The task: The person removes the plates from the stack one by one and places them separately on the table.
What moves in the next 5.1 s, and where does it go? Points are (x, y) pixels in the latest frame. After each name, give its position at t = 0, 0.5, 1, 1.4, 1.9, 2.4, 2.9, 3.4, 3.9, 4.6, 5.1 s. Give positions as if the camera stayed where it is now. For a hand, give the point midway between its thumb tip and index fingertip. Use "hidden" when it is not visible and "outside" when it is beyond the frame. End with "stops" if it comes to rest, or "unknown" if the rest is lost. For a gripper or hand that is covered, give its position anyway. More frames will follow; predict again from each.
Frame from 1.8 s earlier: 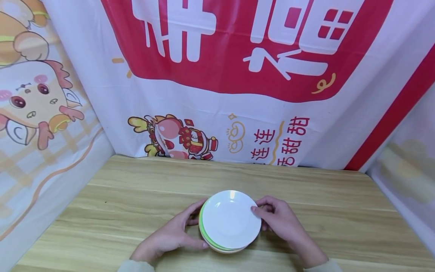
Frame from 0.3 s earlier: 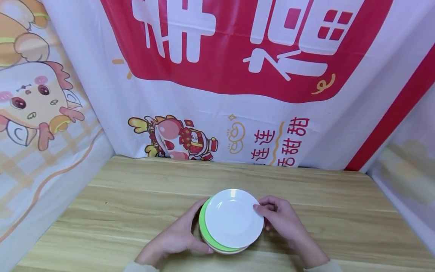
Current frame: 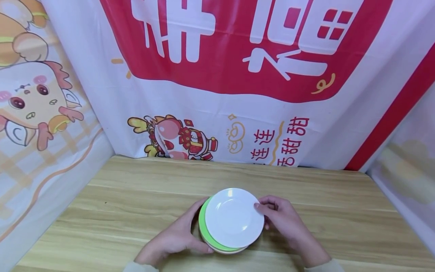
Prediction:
white plate: (235, 218) (239, 214) (251, 203) (265, 193) (287, 188) (306, 192) (319, 191) (331, 190) (334, 188) stops
right hand: (251, 204) (256, 201) (268, 195) (282, 189) (304, 189) (325, 195) (336, 196) (347, 197) (350, 196) (348, 199) (349, 201)

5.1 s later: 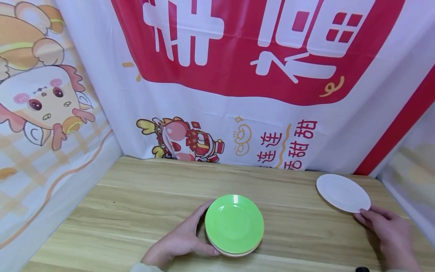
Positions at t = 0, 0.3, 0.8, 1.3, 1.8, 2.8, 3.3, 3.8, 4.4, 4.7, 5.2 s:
right hand: (359, 206) (358, 205) (360, 205) (360, 205) (363, 204) (304, 189) (276, 200) (258, 211) (254, 218) (255, 219) (257, 218)

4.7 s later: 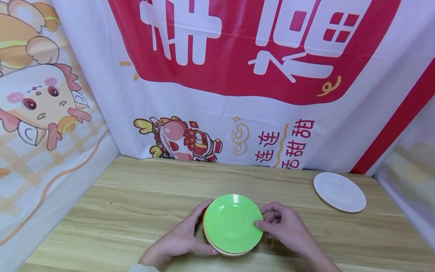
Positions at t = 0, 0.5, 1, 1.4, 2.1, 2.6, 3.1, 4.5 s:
green plate: (234, 224) (236, 224) (239, 224) (242, 224) (241, 224) (244, 222) (247, 215) (255, 200)
right hand: (253, 218) (255, 217) (259, 217) (260, 216) (259, 217) (261, 215) (264, 209) (274, 201)

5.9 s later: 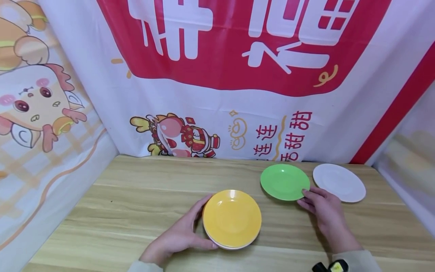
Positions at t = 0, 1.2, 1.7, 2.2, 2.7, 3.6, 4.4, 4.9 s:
right hand: (300, 189) (306, 191) (307, 191) stops

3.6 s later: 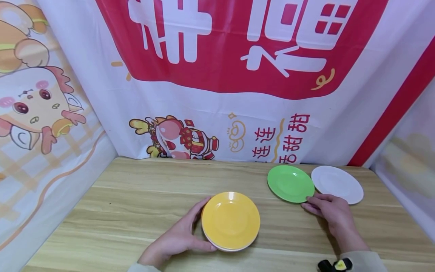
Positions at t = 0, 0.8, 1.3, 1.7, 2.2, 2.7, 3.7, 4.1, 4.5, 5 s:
right hand: (308, 195) (309, 194) (308, 193) (305, 193) (279, 193) (256, 206) (251, 215) (250, 215) (252, 214) (254, 212)

